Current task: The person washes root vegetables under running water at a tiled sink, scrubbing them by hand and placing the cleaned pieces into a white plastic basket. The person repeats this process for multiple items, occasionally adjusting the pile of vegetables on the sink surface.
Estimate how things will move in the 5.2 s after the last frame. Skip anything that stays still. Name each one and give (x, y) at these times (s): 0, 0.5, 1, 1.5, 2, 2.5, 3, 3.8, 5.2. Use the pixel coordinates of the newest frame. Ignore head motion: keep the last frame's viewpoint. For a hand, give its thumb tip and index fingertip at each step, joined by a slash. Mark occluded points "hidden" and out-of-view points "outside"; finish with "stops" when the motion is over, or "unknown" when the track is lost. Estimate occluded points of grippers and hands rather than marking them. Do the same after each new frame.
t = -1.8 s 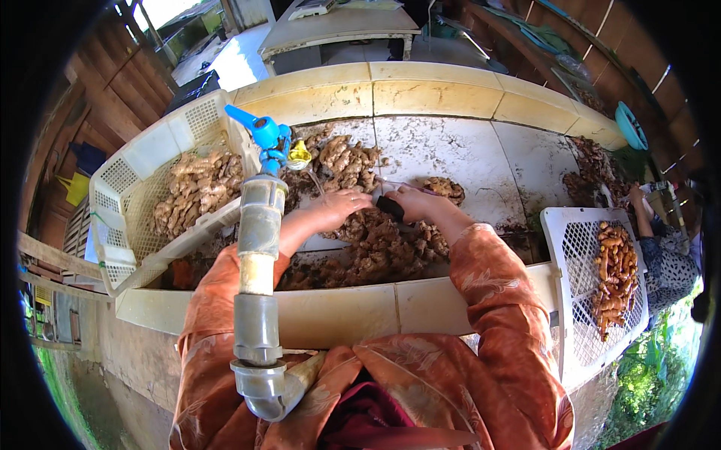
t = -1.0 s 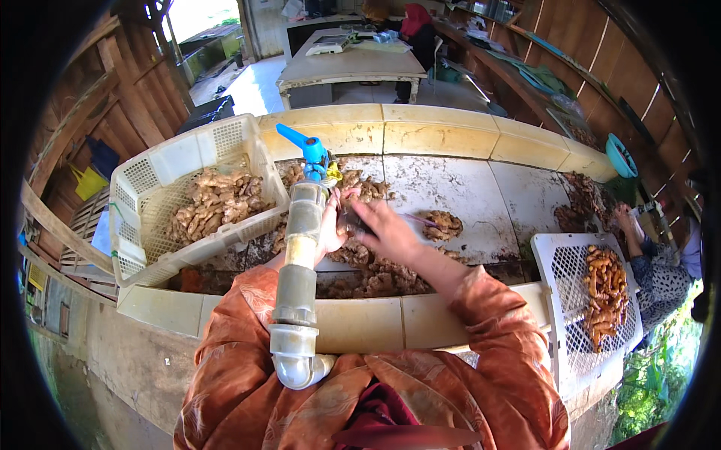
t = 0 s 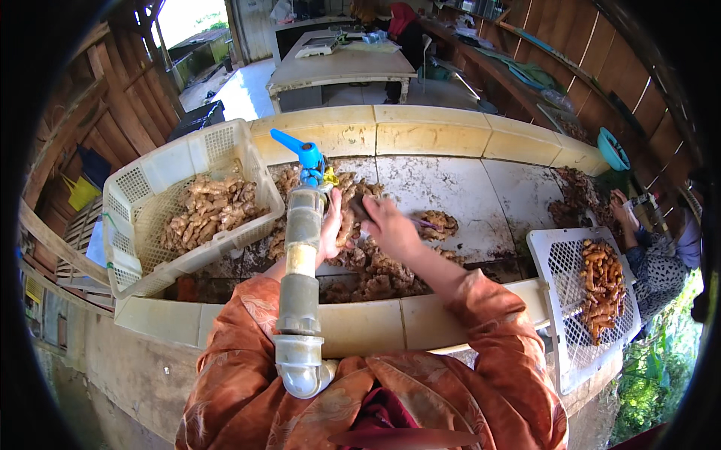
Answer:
dark scrubbing brush: (362, 208) (368, 198) (341, 235) (354, 215) (352, 214) (376, 207) (351, 214) (357, 222) (381, 213)
small knobby ginger root: (346, 223) (349, 221) (342, 212) (344, 228) (346, 236) (358, 216) (331, 229) (349, 249) (285, 241)
left hand: (328, 192)/(353, 216) (345, 197)/(358, 210) (334, 195)/(353, 198) (332, 197)/(353, 199) (343, 205)/(359, 208) (346, 203)/(352, 209) (333, 204)/(341, 211) (353, 231)/(358, 235) (282, 254)/(278, 231)
right hand: (364, 231)/(363, 205) (373, 215)/(377, 190) (354, 250)/(342, 225) (357, 238)/(356, 207) (358, 246)/(348, 220) (376, 224)/(376, 195) (358, 240)/(356, 207) (358, 238)/(355, 211) (380, 216)/(384, 201)

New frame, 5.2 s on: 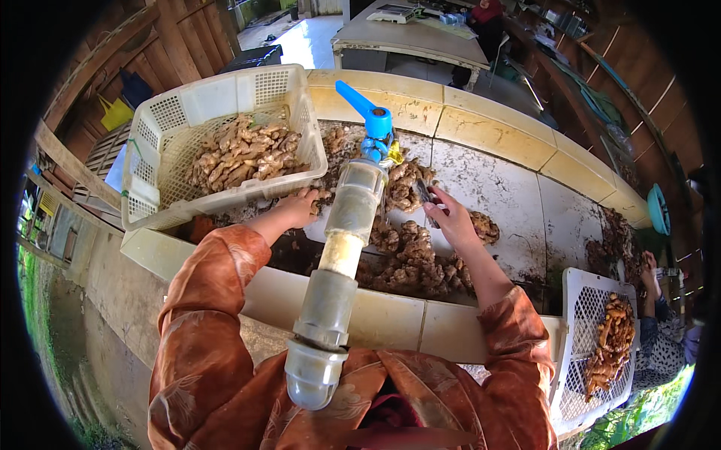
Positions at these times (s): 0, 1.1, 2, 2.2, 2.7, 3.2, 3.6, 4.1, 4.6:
dark scrubbing brush: (427, 200) (397, 203) (393, 205) (393, 186) (395, 215) (418, 170) (413, 203) (414, 187) (397, 210)
small knobby ginger root: (318, 201) (383, 200) (387, 183) (381, 193) (388, 195) (395, 196) (392, 190) (390, 204) (379, 212)
left hand: (311, 214)/(313, 189) (384, 173)/(399, 175) (381, 172)/(399, 173) (377, 177)/(396, 175) (382, 178)/(398, 174) (394, 178)/(408, 180) (381, 174)/(383, 169) (391, 178)/(403, 188) (378, 177)/(388, 183)
right hand: (426, 204)/(433, 188) (399, 214)/(405, 188) (396, 222)/(394, 193) (392, 212)/(394, 184) (395, 215)/(388, 187) (419, 184)/(423, 160) (409, 193)/(406, 187) (412, 202)/(419, 176) (400, 230)/(396, 199)

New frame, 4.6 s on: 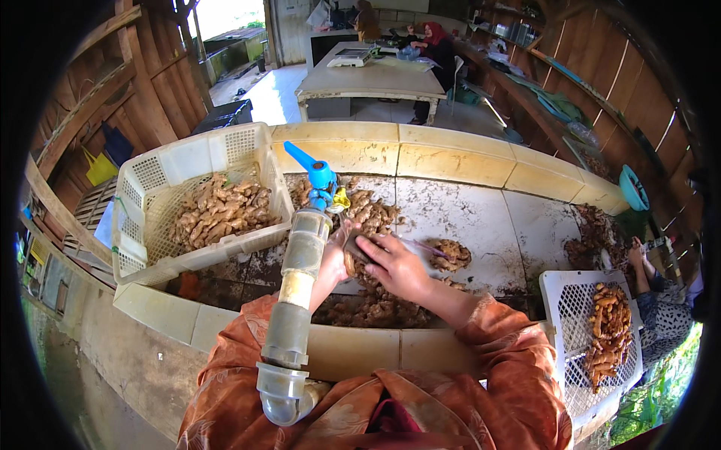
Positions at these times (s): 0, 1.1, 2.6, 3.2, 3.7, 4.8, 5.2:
dark scrubbing brush: (360, 250) (344, 254) hidden (405, 247) stops
small knobby ginger root: (350, 254) (348, 227) (346, 247) (351, 250) (335, 251) (354, 242) (349, 254)
left hand: (345, 222)/(355, 227) (331, 213)/(352, 208) (347, 219)/(350, 237) (342, 219)/(344, 232) (326, 216)/(321, 222) (347, 235)/(347, 227) (340, 227)/(337, 225)
right hand: (369, 268)/(360, 239) (358, 258)/(352, 229) (366, 263)/(351, 247) (351, 219)/(352, 234) (348, 223)/(354, 242) (354, 223)/(353, 231) (342, 252)/(339, 256)

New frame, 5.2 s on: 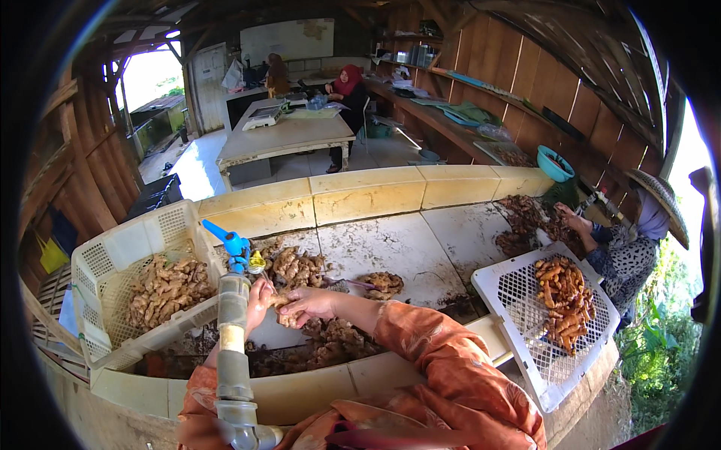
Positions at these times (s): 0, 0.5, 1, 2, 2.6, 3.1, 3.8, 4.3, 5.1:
small knobby ginger root: (286, 308) (284, 307) (279, 288) (296, 313) (307, 312) (276, 309) (284, 309) (174, 259) hidden
left hand: (272, 285)/(270, 285) (271, 290)/(271, 292) (259, 282)/(267, 292) (291, 303)/(280, 298) (291, 315)/(290, 301) (283, 309)/(279, 315) (297, 322)/(287, 312) (167, 270)/(160, 252) (277, 307)/(271, 289)
right hand: (279, 307)/(278, 312) (272, 295)/(273, 307) (284, 296)/(283, 280) (284, 292)/(280, 300) (288, 296)/(288, 307) (281, 310)/(275, 301) (278, 297)/(280, 290) (329, 262)/(328, 264) (292, 294)/(303, 286)

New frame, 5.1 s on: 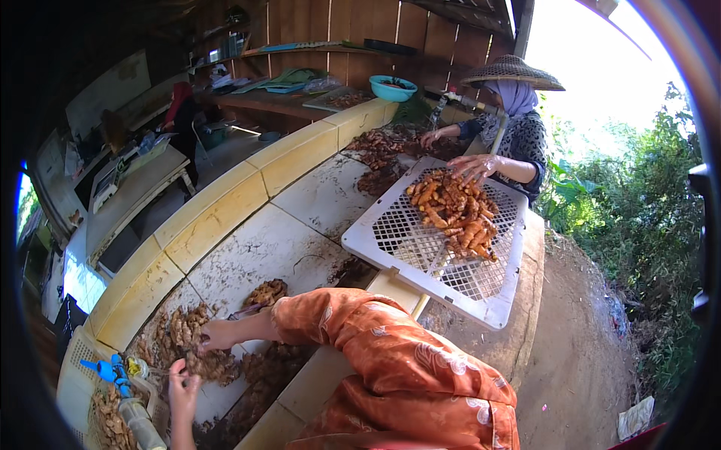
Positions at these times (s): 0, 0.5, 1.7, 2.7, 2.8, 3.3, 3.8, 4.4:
large branched ginger root: (246, 364) (246, 364) (246, 364) (215, 351) (217, 356) (195, 364) stops
left hand: (197, 377)/(183, 362) (258, 421)/(264, 399) (247, 413)/(240, 407) (161, 361)/(177, 346) (160, 364)/(181, 354) (168, 352)/(198, 343) (172, 353)/(176, 355) (188, 372)/(179, 345)
right hand: (202, 354)/(208, 338) (258, 378)/(243, 352) (288, 388)/(264, 405) (170, 346)/(175, 337) (170, 340)/(175, 333) (203, 337)/(200, 320) (196, 361)/(201, 347) (223, 320)/(213, 319)

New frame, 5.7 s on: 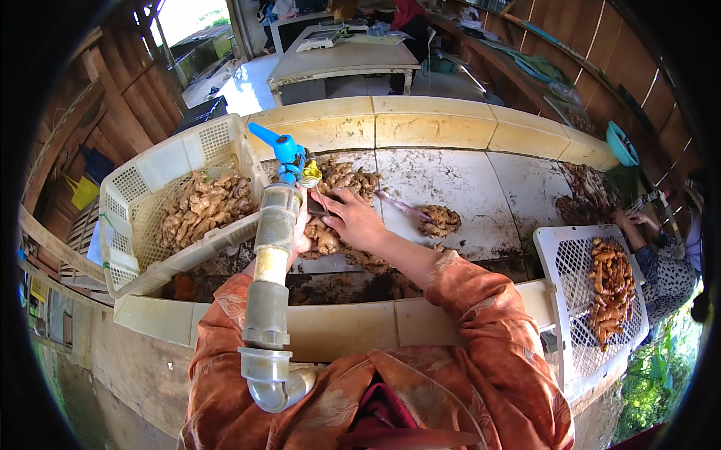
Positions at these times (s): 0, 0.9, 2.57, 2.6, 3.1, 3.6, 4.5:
dark scrubbing brush: (323, 202) (343, 193) (373, 198) (382, 200) hidden hidden (398, 220)
large branched ginger root: (321, 228) (330, 219) (337, 224) (339, 223) (334, 227) (328, 226) (325, 223)
left hand: (297, 185)/(334, 195) (306, 186)/(329, 189) (319, 191)/(348, 202) (324, 193)/(353, 204) (315, 190)/(342, 202) (305, 186)/(331, 196) (316, 198)/(323, 200)
right hand: (330, 216)/(317, 194) (344, 223)/(334, 197) (371, 217)/(366, 198) (381, 210)/(378, 193) (349, 227)/(350, 224) (349, 228)/(348, 224) (322, 240)/(324, 229)

